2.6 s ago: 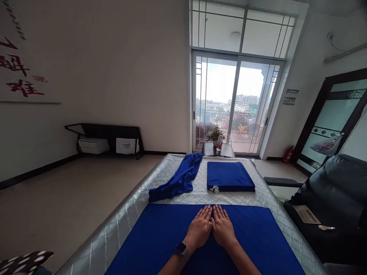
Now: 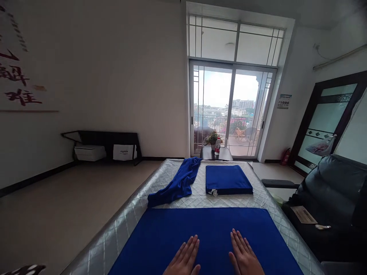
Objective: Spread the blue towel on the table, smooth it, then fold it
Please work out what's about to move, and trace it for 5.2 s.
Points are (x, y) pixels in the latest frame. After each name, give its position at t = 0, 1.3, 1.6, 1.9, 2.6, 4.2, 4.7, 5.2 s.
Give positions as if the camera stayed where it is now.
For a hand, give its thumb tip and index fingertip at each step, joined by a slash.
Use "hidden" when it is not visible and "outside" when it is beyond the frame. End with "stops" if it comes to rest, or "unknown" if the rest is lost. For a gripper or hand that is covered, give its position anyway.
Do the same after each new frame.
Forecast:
left hand: (198, 268)/(199, 243) (189, 221)/(187, 210) (156, 221)/(155, 212) (155, 220)/(151, 210) (182, 224)/(184, 217) (193, 237)/(193, 222) unknown
right hand: (229, 254)/(228, 234) (229, 221)/(230, 211) (262, 221)/(263, 213) (261, 222)/(263, 212) (233, 226)/(231, 220) (232, 234)/(233, 221) (267, 234)/(264, 223) (266, 233)/(265, 223)

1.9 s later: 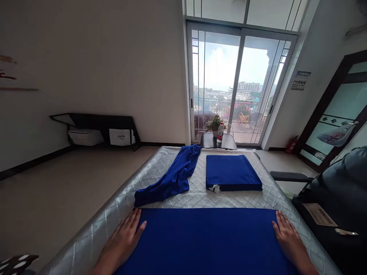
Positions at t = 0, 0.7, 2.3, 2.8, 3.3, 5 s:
left hand: (142, 224)/(139, 210) (172, 240)/(177, 225) (189, 255)/(189, 230) unknown
right hand: (274, 227)/(276, 214) (242, 240)/(238, 228) (240, 251)/(240, 229) (282, 244)/(276, 227) (282, 246)/(279, 230) (207, 268)/(209, 244)

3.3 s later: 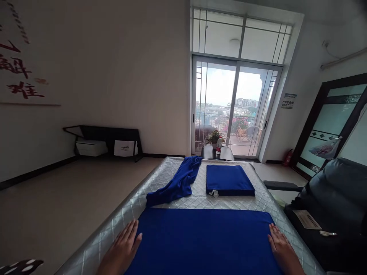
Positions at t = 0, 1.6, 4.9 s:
left hand: (139, 235)/(141, 224) (206, 260)/(207, 236) unknown
right hand: (269, 239)/(267, 227) (206, 257)/(209, 235) unknown

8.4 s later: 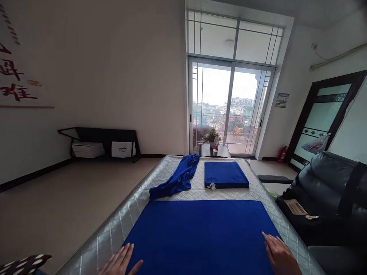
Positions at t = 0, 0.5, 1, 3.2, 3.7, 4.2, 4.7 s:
right hand: (264, 244)/(258, 234) (214, 236)/(207, 234) (208, 235)/(206, 221) (264, 233)/(262, 223) (265, 235)/(263, 223) (252, 229)/(251, 216) (210, 221)/(210, 210)

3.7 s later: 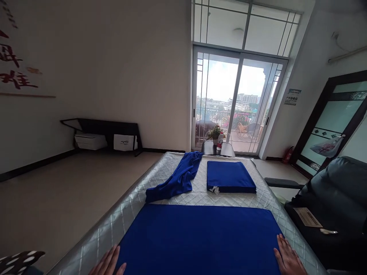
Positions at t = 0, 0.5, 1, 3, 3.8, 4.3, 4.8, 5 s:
right hand: (277, 255)/(273, 239) (264, 250)/(261, 232) (213, 236)/(213, 221) (265, 232)/(267, 219) (266, 230)/(266, 218) (217, 222)/(216, 209) (213, 219)/(211, 207) (213, 219)/(211, 207)

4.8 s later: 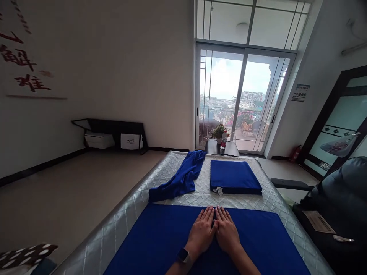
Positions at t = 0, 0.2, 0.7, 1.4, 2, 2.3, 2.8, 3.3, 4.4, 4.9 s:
left hand: (218, 223)/(216, 209) (218, 223)/(217, 210) (196, 218)/(195, 206) (156, 215)/(160, 208) (154, 216)/(157, 204) (155, 215)/(160, 210) (213, 227)/(212, 212) (215, 230)/(213, 213) (151, 216)/(153, 209) (149, 219)/(150, 208)
right hand: (217, 222)/(215, 209) (217, 222)/(215, 209) (219, 224)/(220, 210) (270, 225)/(270, 213) (270, 223)/(272, 213) (272, 223)/(272, 212) (221, 226)/(220, 212) (216, 225)/(216, 211) (270, 226)/(271, 215) (272, 225)/(274, 215)

